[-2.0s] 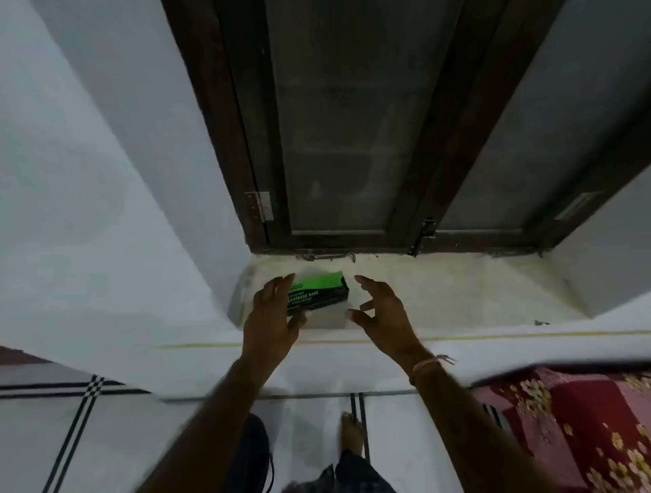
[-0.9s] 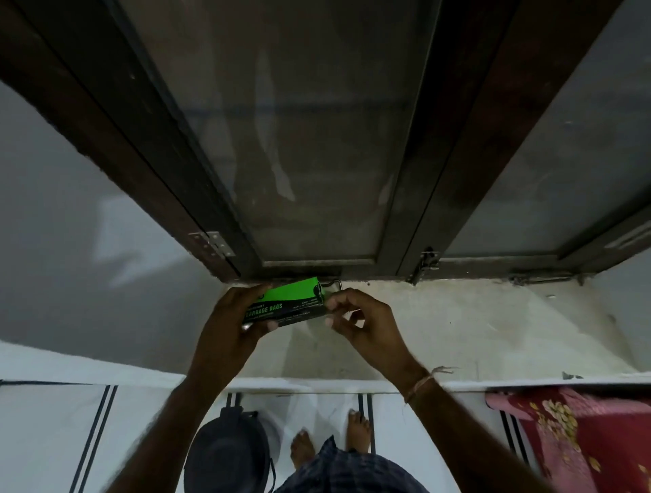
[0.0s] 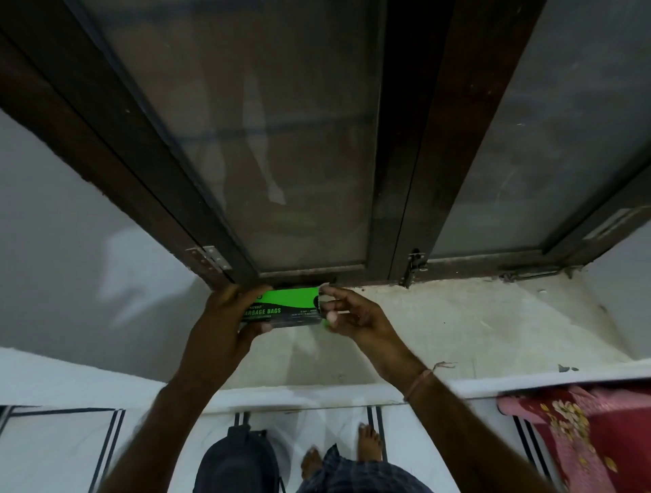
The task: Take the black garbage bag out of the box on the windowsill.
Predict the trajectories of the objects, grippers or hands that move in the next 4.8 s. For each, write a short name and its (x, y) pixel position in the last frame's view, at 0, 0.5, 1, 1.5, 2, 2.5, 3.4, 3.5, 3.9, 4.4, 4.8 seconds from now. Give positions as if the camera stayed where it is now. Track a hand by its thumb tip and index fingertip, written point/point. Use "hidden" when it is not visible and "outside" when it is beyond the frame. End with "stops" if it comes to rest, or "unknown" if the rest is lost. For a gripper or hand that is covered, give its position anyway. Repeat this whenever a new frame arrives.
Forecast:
green and black garbage bag box: (282, 307) (289, 303) (273, 323) stops
roll of black garbage bags: hidden (329, 313) (341, 302) (312, 325) (314, 330) (319, 341) (318, 340) (314, 342) (303, 348) (292, 356) (277, 369)
black garbage bag: hidden hidden hidden hidden hidden (337, 336) (337, 337) (335, 337) (332, 341) (317, 348) (304, 360)
left hand: (271, 325)/(269, 288) (271, 320)/(279, 282) (299, 326)/(280, 301) (309, 305)/(317, 300) (308, 311)/(308, 296) (320, 320)/(325, 309) (313, 312)/(327, 307) (307, 315)/(318, 307) (306, 316)/(313, 310) (290, 318)/(301, 312) (264, 325)/(289, 324)
right hand: (329, 317)/(323, 292) (336, 322)/(330, 309) (356, 310)/(354, 304) (319, 319)/(323, 317) (340, 304)/(324, 306) (328, 308)/(321, 314) (334, 294)/(314, 308) (323, 305)/(314, 310) (336, 305)/(328, 309) (303, 315)/(297, 317) (303, 326)/(294, 331)

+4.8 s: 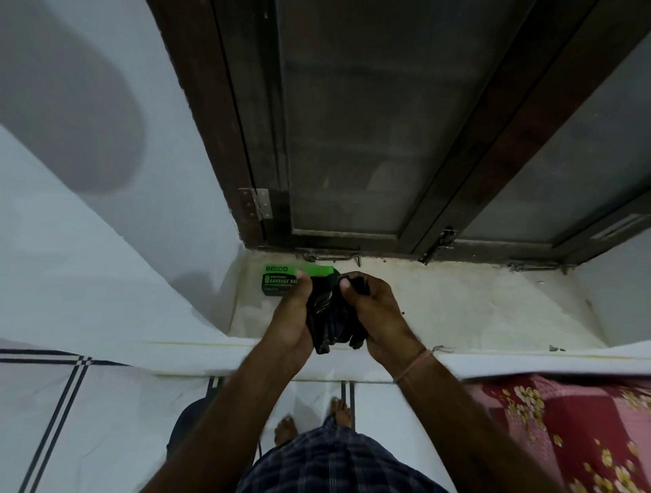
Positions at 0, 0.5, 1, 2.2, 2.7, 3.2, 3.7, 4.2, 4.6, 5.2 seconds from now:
roll of black garbage bags: (316, 317) (306, 328) (303, 329) (303, 334) (322, 325) (331, 323) (340, 324) (344, 327) (345, 331) (354, 331)
black garbage bag: (343, 312) (333, 329) (331, 324) (332, 333) (351, 319) (365, 316) (371, 320) (376, 318) (381, 323) (381, 321)
left hand: (308, 274)/(331, 277) (303, 289)/(322, 288) (300, 292)/(321, 292) (301, 298)/(318, 293) (319, 294)/(332, 285) (331, 295)/(338, 289) (334, 292)/(346, 284) (343, 297)/(351, 289) (346, 299)/(355, 290) (350, 301)/(357, 294)
right hand: (345, 281)/(333, 285) (328, 297)/(318, 302) (344, 290)/(325, 293) (325, 301)/(319, 296) (361, 281)/(344, 287) (364, 282)/(354, 283) (362, 285)/(344, 288) (375, 287)/(365, 287) (368, 295)/(355, 292) (380, 285)/(360, 290)

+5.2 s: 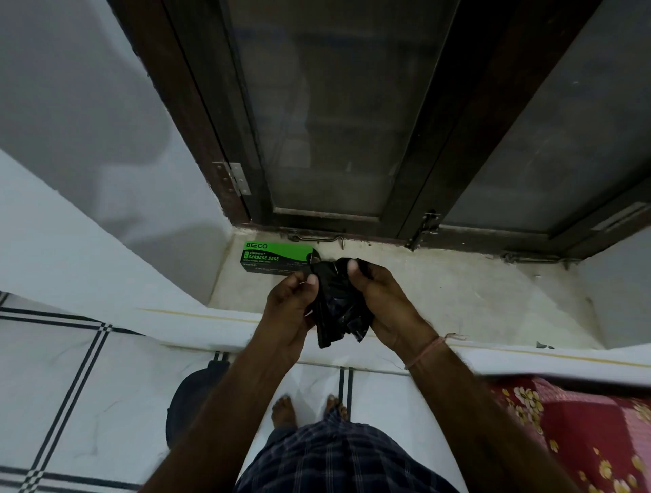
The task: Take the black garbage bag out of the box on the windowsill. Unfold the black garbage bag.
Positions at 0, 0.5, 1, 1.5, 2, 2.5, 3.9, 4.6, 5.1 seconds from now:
green and black garbage bag box: (277, 258) (277, 258) (277, 258) (277, 258) (277, 258) (277, 258) (277, 254) (297, 267) (293, 266)
roll of black garbage bags: (318, 308) (320, 304) (320, 304) (314, 301) (319, 298) (277, 290) (336, 267) (339, 265) hidden
black garbage bag: (346, 300) (349, 299) (350, 300) (349, 308) (354, 303) (374, 292) (382, 283) (367, 282) (369, 284)
left hand: (316, 278)/(325, 272) (318, 268)/(334, 265) (314, 267)/(336, 267) (320, 274)/(332, 273) (314, 271)/(325, 269) (273, 262)/(279, 269) (286, 274)/(280, 244) (305, 284)/(300, 252) (303, 283)/(294, 251)
right hand: (347, 264)/(328, 268) (340, 271)/(336, 274) (345, 273)/(337, 276) (337, 277)/(333, 290) (349, 263)/(341, 276) (373, 252)/(368, 261) (366, 273)/(362, 271) (351, 268)/(347, 262) (353, 271)/(359, 260)

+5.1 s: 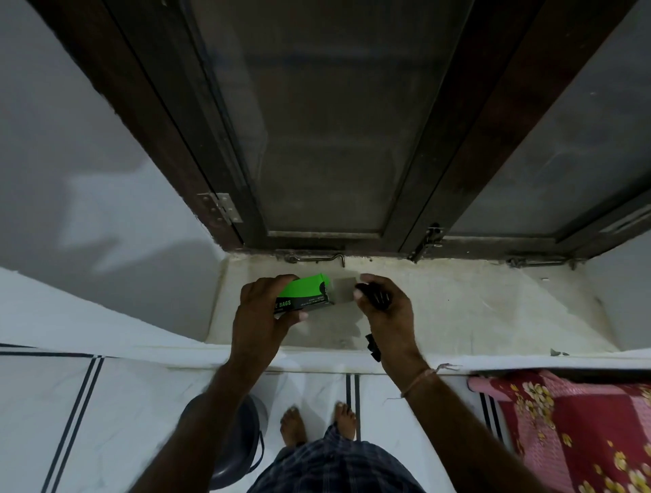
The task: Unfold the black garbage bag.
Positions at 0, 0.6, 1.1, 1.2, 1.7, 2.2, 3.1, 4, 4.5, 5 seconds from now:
green and black garbage bag box: (293, 294) (296, 296) (297, 298) (298, 298) (300, 301) (297, 303) (294, 299) (285, 307) stops
black garbage bag: (375, 306) (357, 311) (357, 307) (357, 306) (362, 313) (356, 312) (356, 311) outside outside outside
left hand: (306, 312)/(293, 278) (306, 314)/(293, 280) (306, 317)/(296, 282) (307, 316)/(298, 283) (310, 319)/(300, 284) (310, 320)/(294, 289) (306, 325)/(287, 279) (133, 464)/(156, 448) outside outside
right hand: (357, 294)/(363, 281) (339, 305)/(337, 288) (333, 305)/(339, 286) (332, 305)/(339, 286) (342, 306)/(341, 292) (339, 305)/(336, 298) (335, 303)/(336, 294) (140, 471)/(144, 461) outside outside

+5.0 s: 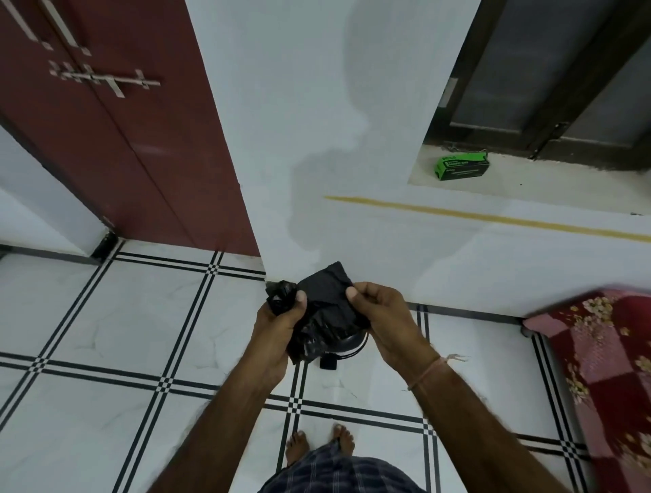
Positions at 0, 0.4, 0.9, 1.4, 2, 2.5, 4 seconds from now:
black garbage bag: (321, 310) (331, 334) (297, 322) (295, 309) (298, 300) (305, 286) (300, 301)
left hand: (309, 294)/(313, 291) (325, 299)/(335, 290) (303, 273)/(316, 278) (270, 272)/(292, 274) (248, 272)/(260, 277) (300, 268)/(310, 277) (257, 266)/(279, 275)
right hand: (348, 290)/(338, 295) (341, 282)/(347, 303) (305, 294)/(314, 291) (333, 272)/(324, 283) (348, 268)/(339, 250) (332, 273)/(338, 252) (326, 279)/(322, 290)

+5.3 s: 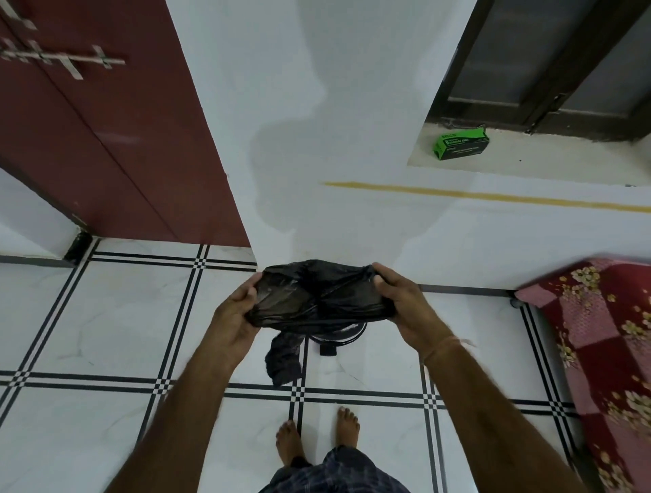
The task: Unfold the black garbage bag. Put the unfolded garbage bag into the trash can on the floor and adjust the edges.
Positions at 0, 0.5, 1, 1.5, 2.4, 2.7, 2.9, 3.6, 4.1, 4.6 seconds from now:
black garbage bag: (317, 300) (312, 298) (315, 301) (321, 289) (334, 289) (344, 307) (348, 309) (334, 316) (332, 304) (330, 310)
left hand: (256, 290)/(264, 277) (270, 288)/(265, 255) (276, 303)/(262, 264) (279, 300)/(274, 276) (319, 301)/(322, 302) (339, 314)/(343, 314) (324, 310)/(329, 310) (324, 308)/(324, 315) (292, 304)/(302, 301) (315, 294)/(321, 294)
right hand: (371, 281)/(368, 269) (343, 300)/(354, 270) (349, 305)/(361, 274) (370, 281)/(369, 271) (373, 284)/(368, 284) (380, 303)/(375, 304) (392, 308)/(385, 313) (347, 304)/(344, 314) (374, 304)/(371, 301) (352, 307)/(354, 314)

